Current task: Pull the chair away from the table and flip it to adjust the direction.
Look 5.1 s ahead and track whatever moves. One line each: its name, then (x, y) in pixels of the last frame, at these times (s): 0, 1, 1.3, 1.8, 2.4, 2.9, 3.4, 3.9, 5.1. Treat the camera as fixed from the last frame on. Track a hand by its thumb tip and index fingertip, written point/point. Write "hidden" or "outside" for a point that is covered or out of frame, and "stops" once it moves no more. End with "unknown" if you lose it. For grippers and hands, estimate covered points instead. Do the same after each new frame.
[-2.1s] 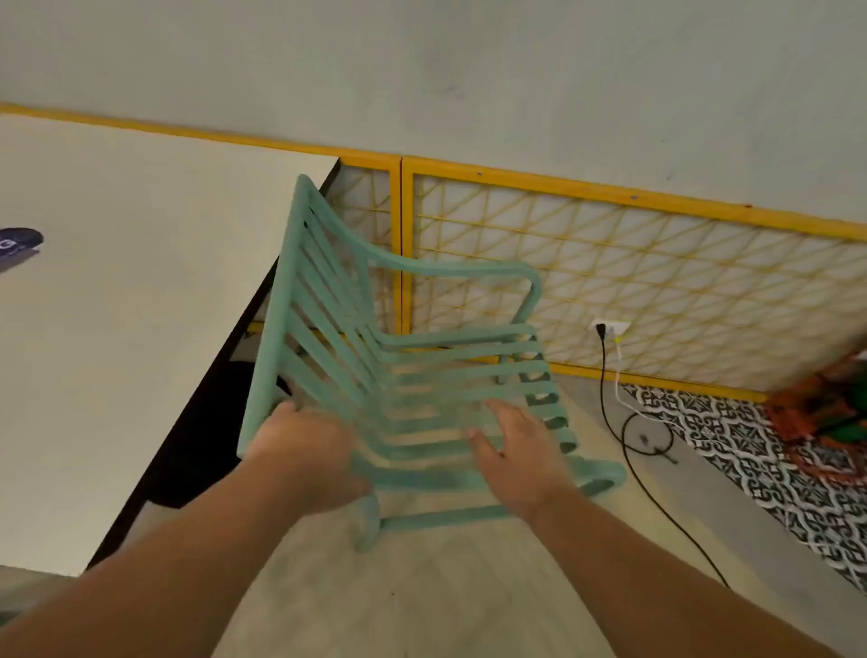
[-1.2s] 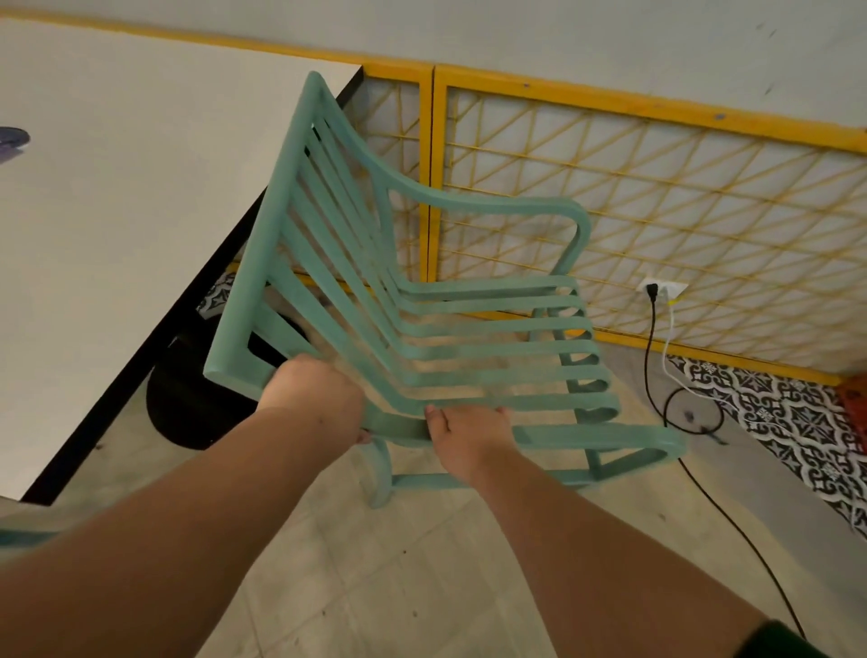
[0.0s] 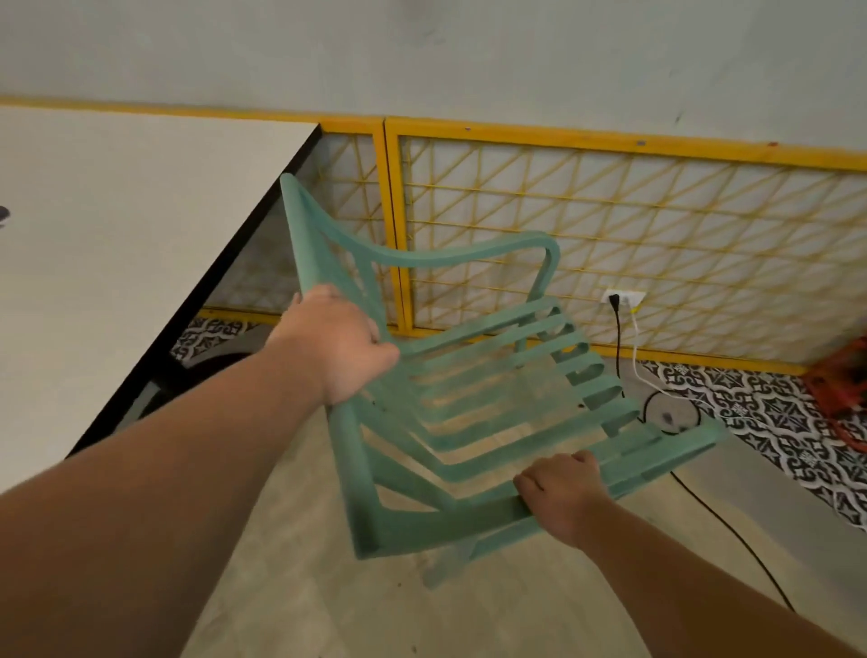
mint green slatted armchair: (440, 393) (461, 409) (540, 406) (571, 386) (536, 377) (525, 380) (508, 379) (501, 368) (478, 365)
left hand: (396, 344)/(350, 381) (430, 353)/(403, 387) (550, 376)/(497, 413) (573, 377)/(514, 401) (458, 308)/(398, 320) (447, 306)/(402, 324) (441, 341)/(388, 374) (466, 374)/(384, 392) (441, 377)/(349, 387)
right hand: (523, 465)/(520, 477) (437, 537)/(454, 586) (607, 549)/(615, 612) (530, 462)/(571, 476) (554, 437)/(574, 519) (556, 442)/(582, 522) (604, 441)/(653, 501) (658, 414)/(668, 465) (494, 360)/(527, 422)

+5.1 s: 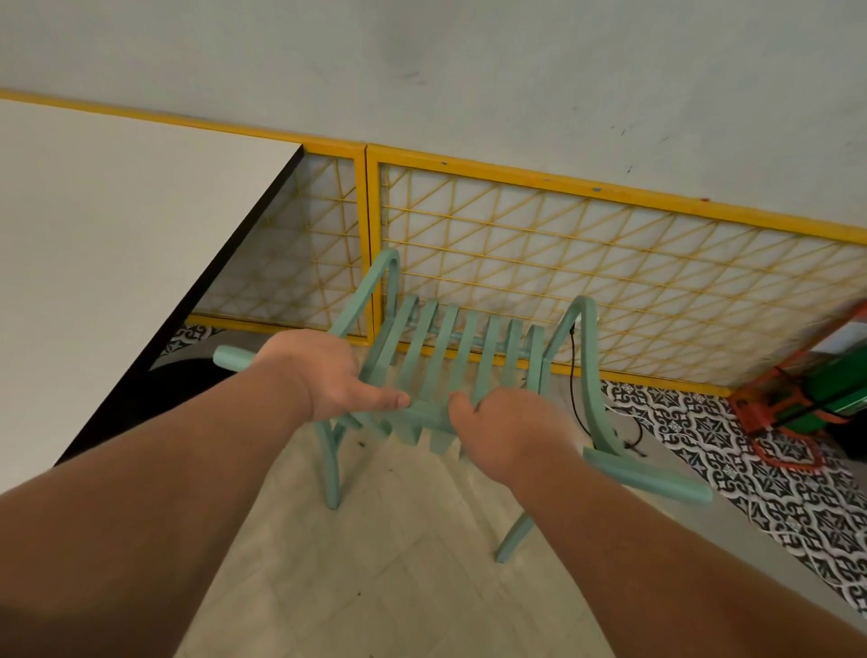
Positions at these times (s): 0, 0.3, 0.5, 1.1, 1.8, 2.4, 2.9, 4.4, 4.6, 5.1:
mint green slatted armchair: (447, 393) (444, 396) (443, 404) (446, 417) (447, 412) (455, 407) (464, 404) (519, 415) (515, 420) (504, 432)
left hand: (415, 406)/(330, 411) (424, 408)/(334, 413) (438, 416)/(343, 434) (508, 452)/(416, 499) (457, 475)/(404, 487) (458, 475)/(400, 485) (440, 479)/(398, 487) (582, 482)/(541, 510) (577, 482)/(542, 510) (592, 502)/(568, 506)
right hand: (461, 390)/(487, 444) (461, 389)/(494, 444) (471, 395)/(512, 447) (533, 413)/(580, 443) (542, 398)/(591, 427) (545, 397)/(576, 430) (489, 404)/(504, 442) (587, 413)/(608, 431) (574, 396)/(593, 361) (584, 411)/(635, 375)

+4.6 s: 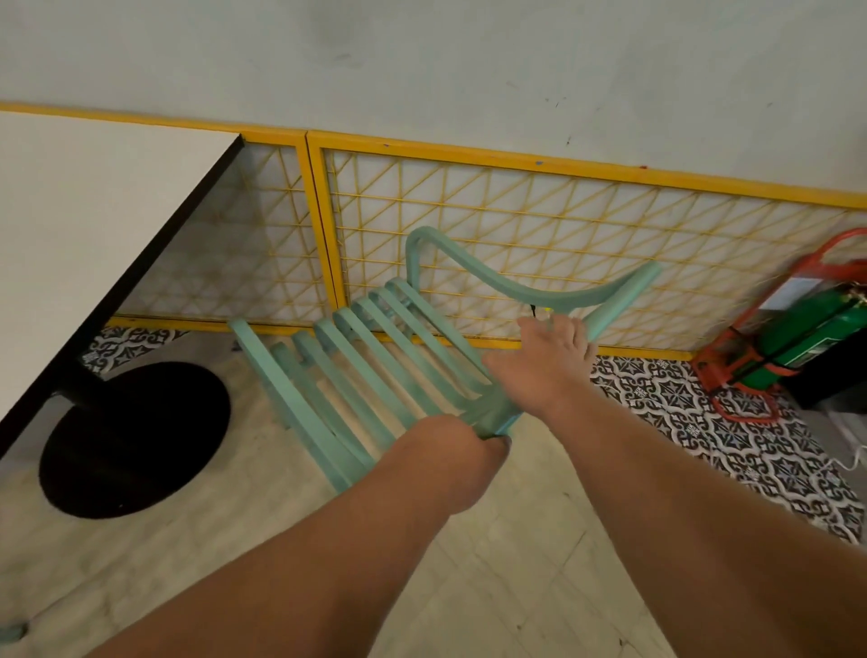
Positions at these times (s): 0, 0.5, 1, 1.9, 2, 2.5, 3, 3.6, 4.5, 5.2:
mint green slatted armchair: (440, 380) (438, 386) (437, 395) (445, 401) (445, 403) (443, 403) (449, 400) (446, 405) (441, 399) (437, 397)
left hand: (496, 432)/(464, 461) (507, 447)/(491, 455) (414, 487)/(390, 498) (450, 501)/(445, 500) (459, 501)/(453, 498) (486, 477)/(482, 490) (405, 479)/(364, 467) (370, 480)/(347, 466) (400, 488)/(365, 484) (415, 483)/(384, 482)
right hand: (495, 352)/(518, 320) (506, 366)/(556, 330) (512, 358)/(549, 315) (548, 363)/(550, 327) (552, 363)/(555, 326) (549, 347)/(557, 312) (557, 347)/(556, 312) (526, 393)/(554, 383) (551, 496)/(572, 464) (573, 481)/(590, 448)

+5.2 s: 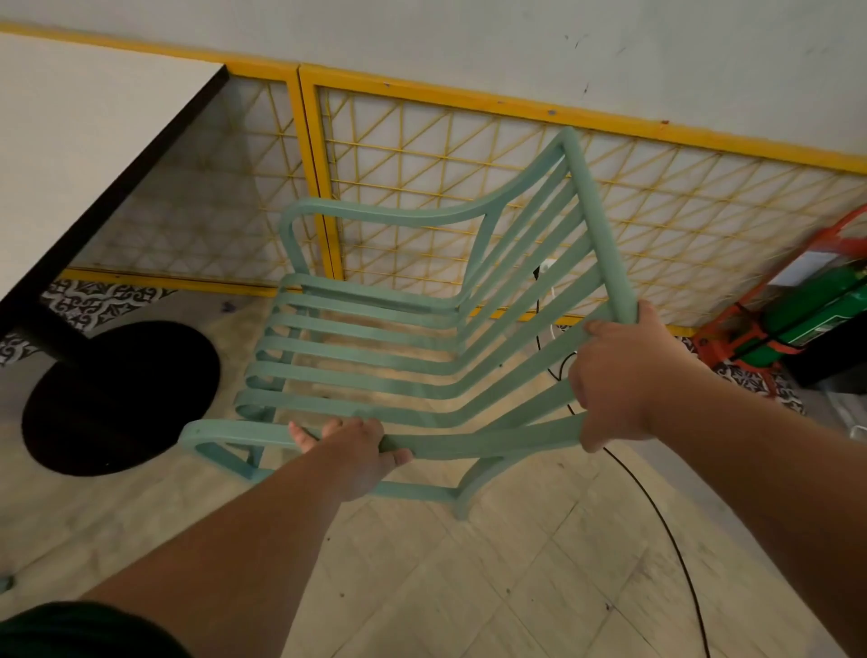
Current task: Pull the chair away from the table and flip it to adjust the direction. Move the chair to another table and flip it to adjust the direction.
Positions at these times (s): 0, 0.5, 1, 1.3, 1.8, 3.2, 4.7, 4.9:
left hand: (409, 444)/(377, 443) (343, 433)/(299, 433) (349, 430)/(316, 437) (280, 437)/(269, 393) outside unknown
right hand: (582, 444)/(600, 411) (489, 457)/(504, 441) (493, 437)/(511, 428) (479, 417)/(500, 383) (408, 238)/(473, 154) unknown

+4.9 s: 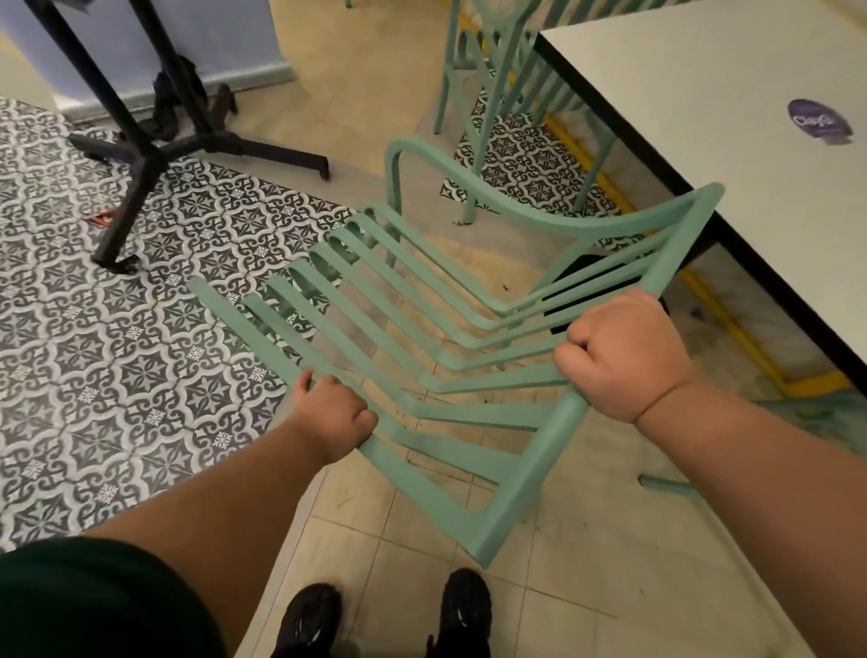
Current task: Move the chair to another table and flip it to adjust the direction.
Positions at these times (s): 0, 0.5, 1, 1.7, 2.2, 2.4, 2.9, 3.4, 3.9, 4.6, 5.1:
mint green slatted armchair: (454, 353) (459, 355) (459, 346) (450, 339) (434, 337) (431, 336) (429, 333) (421, 334) (419, 331) (425, 338) (426, 334)
left hand: (365, 406)/(345, 434) (356, 368)/(337, 387) (485, 391)/(469, 380) (474, 439)/(480, 431) (433, 406)/(429, 404) (413, 399)/(406, 393) (369, 384)/(360, 377) (521, 390)/(460, 383) (488, 375)/(457, 379) (450, 391)/(428, 391) (371, 345)/(360, 339)
right hand: (566, 339)/(606, 360) (551, 361)/(586, 400) (533, 361)/(578, 395) (608, 390)/(644, 365) (553, 375)/(613, 361) (527, 378)/(595, 374) (486, 365)/(558, 380) (605, 354)/(623, 356) (585, 361)/(649, 373) (576, 400)/(644, 412) (480, 381)/(552, 430)

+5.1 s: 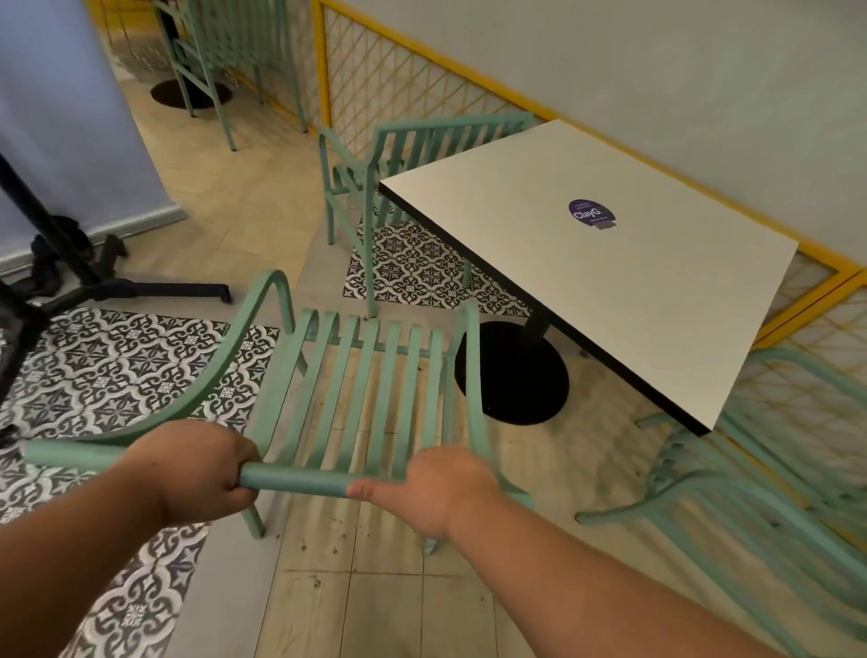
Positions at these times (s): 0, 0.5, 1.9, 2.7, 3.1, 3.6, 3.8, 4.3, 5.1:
mint green slatted armchair: (345, 434) (336, 433) (340, 429) (301, 429) (303, 443) (305, 436) (301, 436) (288, 441) (286, 450)
left hand: (254, 483)/(245, 479) (299, 465)/(266, 457) (323, 459)/(286, 470) (263, 440)/(249, 391) (222, 425)/(152, 399) (204, 424)/(163, 402) (203, 421)/(166, 400) (182, 409)/(142, 378) (219, 483)/(166, 434)
right hand: (343, 495)/(422, 514) (339, 476)/(410, 498) (361, 502)/(388, 520) (343, 484)/(347, 509) (374, 465)/(395, 448) (404, 440)/(436, 441) (415, 438)/(431, 433) (400, 460)/(415, 454) (410, 443)/(425, 442)

